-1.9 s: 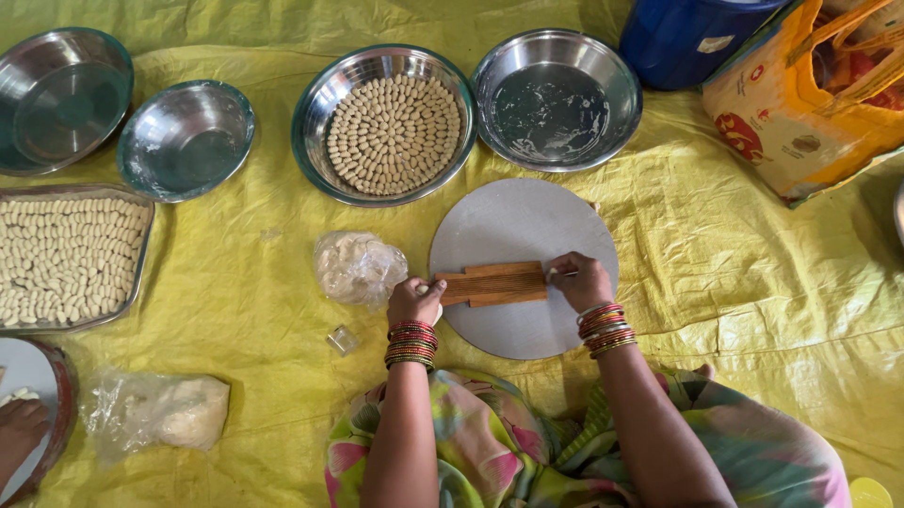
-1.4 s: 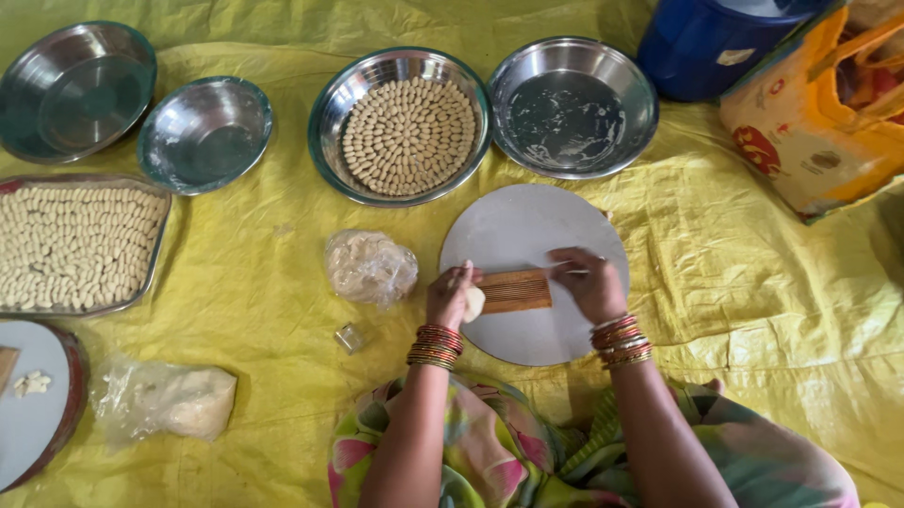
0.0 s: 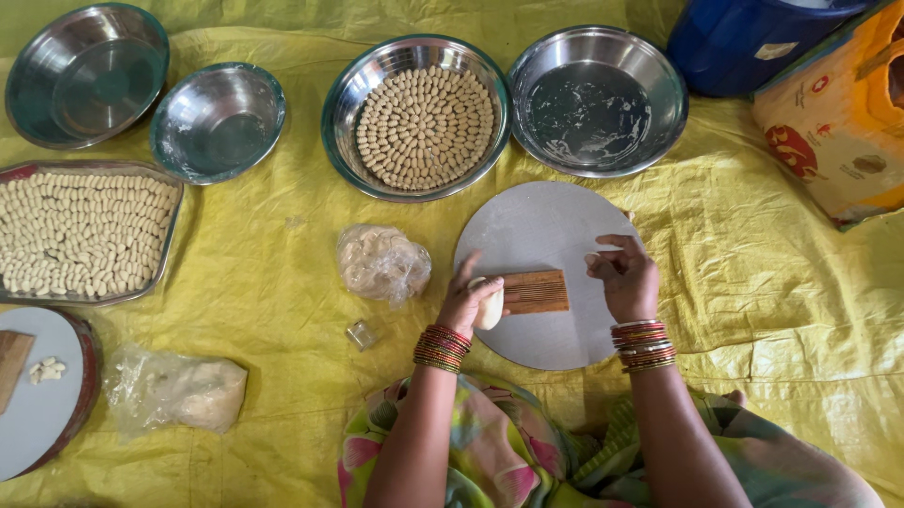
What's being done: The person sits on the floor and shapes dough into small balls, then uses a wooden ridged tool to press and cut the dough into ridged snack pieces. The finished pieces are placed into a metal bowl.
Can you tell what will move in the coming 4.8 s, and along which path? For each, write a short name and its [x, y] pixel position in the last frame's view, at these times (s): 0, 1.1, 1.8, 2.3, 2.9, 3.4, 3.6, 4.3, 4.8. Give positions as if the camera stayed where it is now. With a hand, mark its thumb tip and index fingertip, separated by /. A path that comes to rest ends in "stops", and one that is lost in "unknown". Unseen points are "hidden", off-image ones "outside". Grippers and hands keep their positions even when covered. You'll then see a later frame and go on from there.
ridged wooden paddle: [525, 292] [525, 292] [526, 301] [527, 342] [557, 416] [573, 387] [564, 374] [548, 329] [536, 313]
hand-sized dough lump: [489, 305] [484, 298] [460, 285] [454, 305] [483, 347] [483, 344] [480, 345] [478, 332] [476, 323]
small ridged dough piece: [592, 261] [578, 261] [555, 286] hidden hidden hidden hidden hidden [549, 311]
left hand: [496, 284]/[483, 255] [497, 291]/[495, 268] [478, 275]/[470, 280] [477, 303]/[457, 303] [504, 331]/[494, 329] [509, 337]/[500, 348] [504, 334]/[497, 338] [504, 319]/[494, 328] [500, 311]/[489, 324]
right hand: [592, 260]/[597, 246] [584, 262]/[576, 256] [548, 287]/[546, 276] [552, 308]/[546, 290] [619, 320]/[621, 308] [606, 311]/[600, 302] [576, 314]/[573, 308] [548, 319]/[549, 310] [547, 311]/[552, 303]

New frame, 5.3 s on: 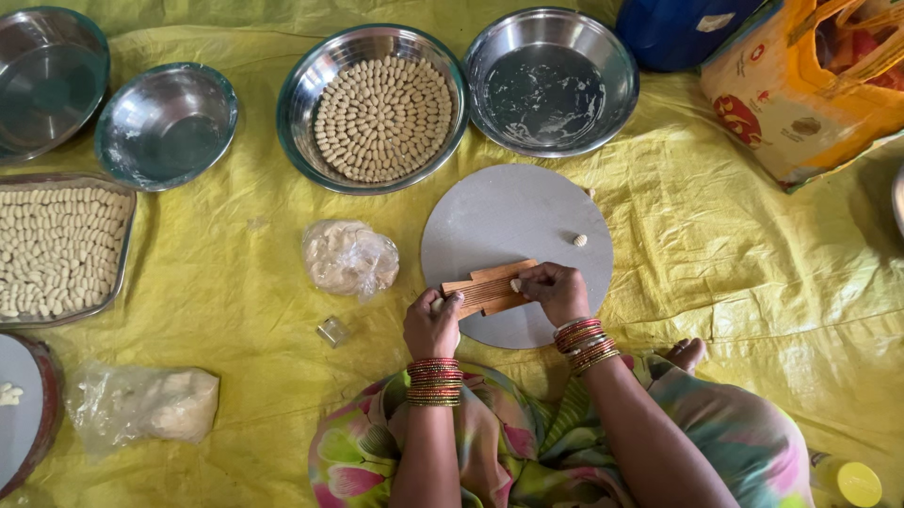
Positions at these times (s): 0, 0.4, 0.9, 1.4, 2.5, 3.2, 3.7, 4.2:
hand-sized dough lump: [436, 305] [436, 306] [435, 306] [433, 306] [462, 341] [482, 322] [459, 319] [442, 320]
small ridged dough piece: [517, 284] [523, 282] [527, 281] hidden [592, 253] stops
left hand: [458, 292]/[449, 305] [458, 293]/[449, 306] [456, 294]/[445, 305] [454, 293]/[445, 305] [452, 308]/[459, 287] [496, 299]/[501, 288] [475, 308]/[475, 291] [440, 299]/[444, 300]
right hand: [520, 285]/[523, 278] [532, 280]/[530, 276] [546, 273]/[536, 270] [533, 284]/[537, 279] [480, 359]/[465, 323] [501, 304]/[495, 295] [524, 274]/[522, 265] [545, 263]/[538, 262]

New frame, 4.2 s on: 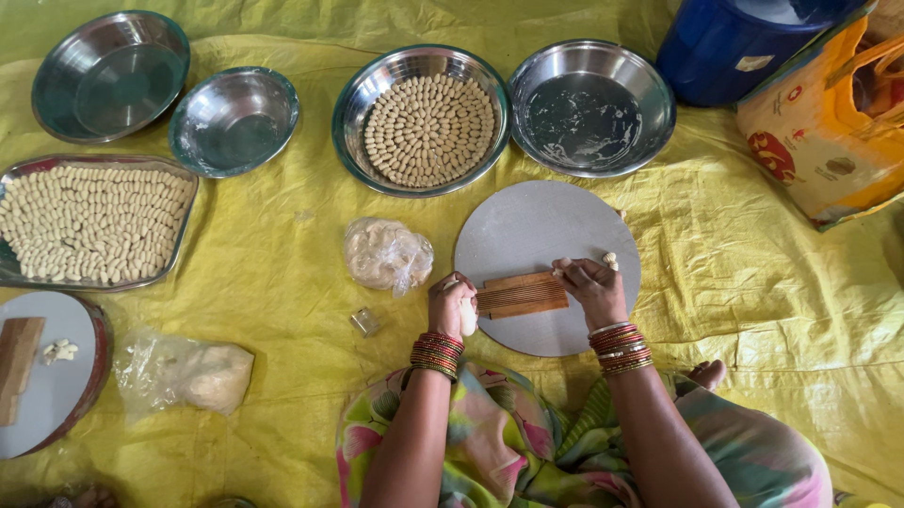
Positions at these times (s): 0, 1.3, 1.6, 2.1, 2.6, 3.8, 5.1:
ridged wooden paddle: [520, 295] [510, 295] [511, 294] [510, 294] [508, 289] [507, 281] [504, 291]
hand-sized dough lump: [466, 310] [458, 295] [435, 281] [443, 295] [441, 291] [451, 283] [442, 292]
small ridged dough piece: [558, 272] hidden [554, 279] hidden hidden [527, 281] [539, 288]
left hand: [466, 290]/[469, 292] [462, 298]/[461, 278] [455, 262]/[447, 280] [454, 295]/[444, 298] [467, 286]/[454, 304] [475, 275]/[466, 288] [465, 282]/[457, 294]
right hand: [567, 265]/[561, 265] [547, 283]/[542, 281] [551, 278]/[549, 270] [541, 291]/[536, 285] [546, 286]/[540, 283] [532, 284]/[531, 278] [549, 279]/[545, 271]

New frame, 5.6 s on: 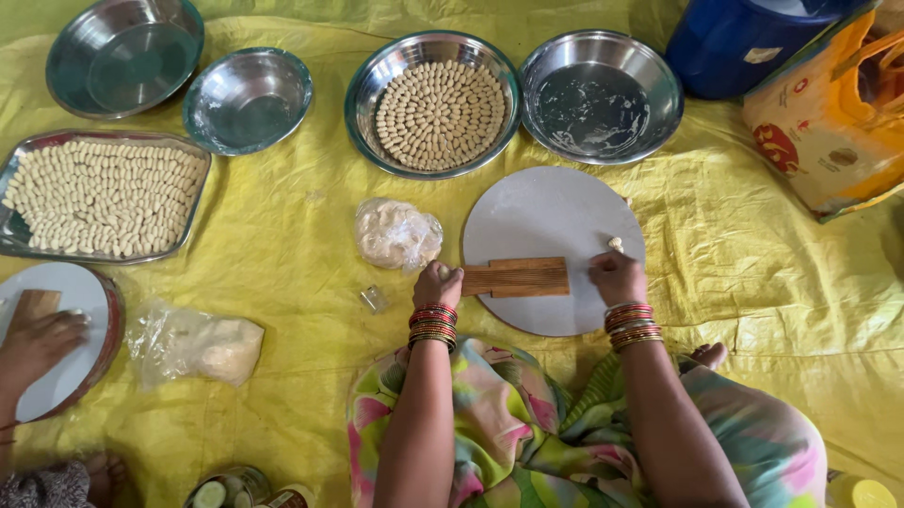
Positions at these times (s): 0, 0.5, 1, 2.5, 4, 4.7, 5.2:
hand-sized dough lump: [442, 274] [486, 295] [508, 314] [489, 304] [502, 295] [478, 286] [462, 282]
small ridged dough piece: [582, 266] [618, 263] stops
small ridged dough piece: hidden hidden hidden [554, 263] [528, 278] [547, 269] [550, 266]
left hand: [461, 268]/[449, 271] [480, 250]/[489, 279] [518, 280]/[538, 272] [505, 270]/[506, 282] [519, 277]/[516, 287] [478, 261]/[479, 267] [455, 243]/[458, 264]
right hand: [590, 270]/[593, 263] [543, 287]/[538, 268] [528, 303]/[523, 293] [560, 264]/[552, 258] [531, 280]/[523, 274] [545, 269]/[543, 260] [550, 265]/[546, 262]

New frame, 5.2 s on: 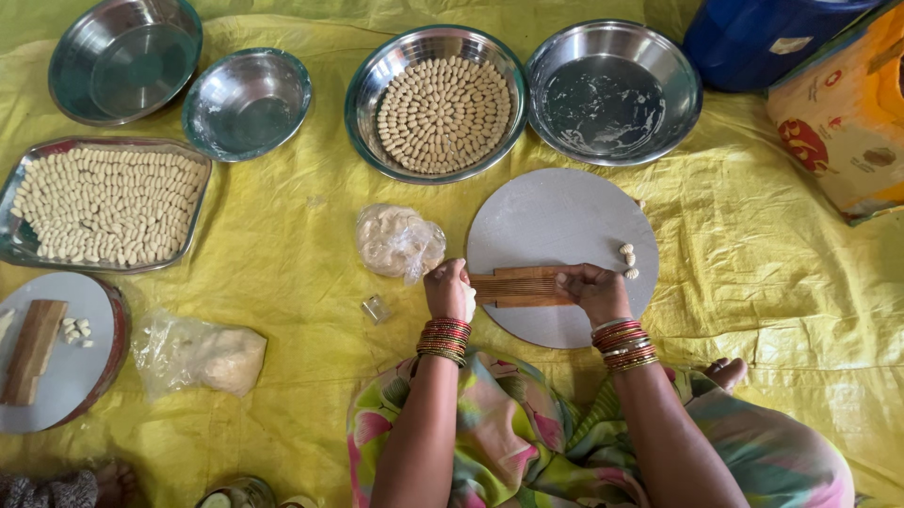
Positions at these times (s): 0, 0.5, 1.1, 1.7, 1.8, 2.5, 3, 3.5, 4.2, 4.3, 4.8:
small ridged dough piece: [562, 279] [549, 290] [547, 278] [538, 282] [539, 283] [550, 282] [554, 283] [544, 283] [560, 280] [562, 279] [572, 276]
left hand: [460, 258]/[463, 279] [471, 282]/[464, 287] [497, 270]/[485, 287] [495, 270]/[483, 284] [496, 271]/[484, 284] [493, 273]/[480, 286] [487, 276]/[474, 290] stops
right hand: [562, 278]/[558, 274] [551, 289]/[550, 285] [547, 277]/[545, 276] [541, 284]/[539, 275] [542, 284]/[540, 274] [557, 283]/[556, 276] [563, 285]/[565, 284] [545, 284]/[559, 277] [561, 287]/[566, 284] [569, 285]/[569, 280] [575, 277]/[570, 273]

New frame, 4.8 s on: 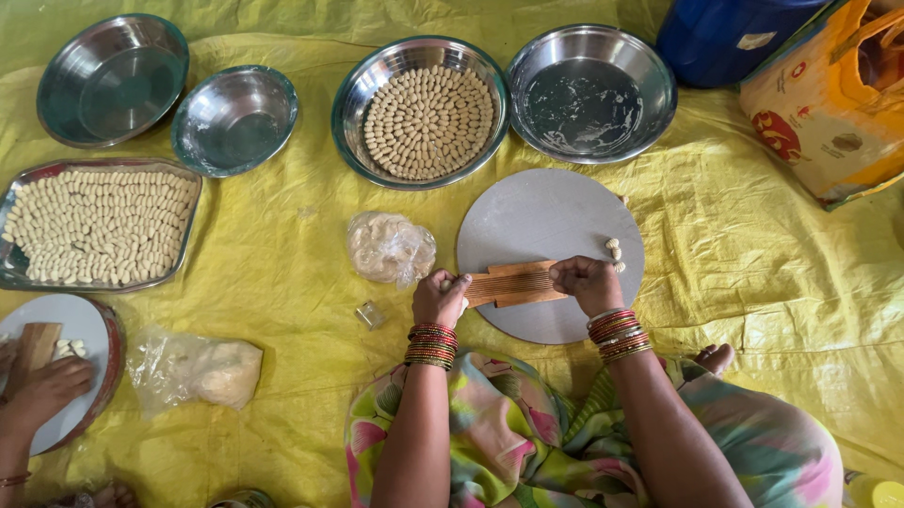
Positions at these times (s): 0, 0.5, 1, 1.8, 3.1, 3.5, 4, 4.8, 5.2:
hand-sized dough lump: [456, 298] [455, 293] [455, 288] [456, 287] [456, 289] [460, 297] [458, 298] [458, 298] [485, 304]
small ridged dough piece: [555, 274] [558, 273] [562, 271] [531, 280] [544, 275] [547, 276] [543, 278] [593, 246] [593, 246]
left hand: [468, 276]/[458, 291] [470, 277]/[459, 292] [473, 276]/[461, 289] [476, 274]/[466, 286] [473, 275]/[466, 287] [471, 276]/[461, 290] [469, 276]/[458, 291] [459, 265]/[458, 272] [484, 264]/[503, 272]
right hand: [558, 274]/[553, 270] [560, 273]/[551, 271] [566, 265]/[560, 266] [532, 280]/[525, 271] [552, 275]/[550, 270] [563, 273]/[556, 272] [541, 278]/[549, 273] [550, 267]/[547, 248] [498, 306]/[491, 282]

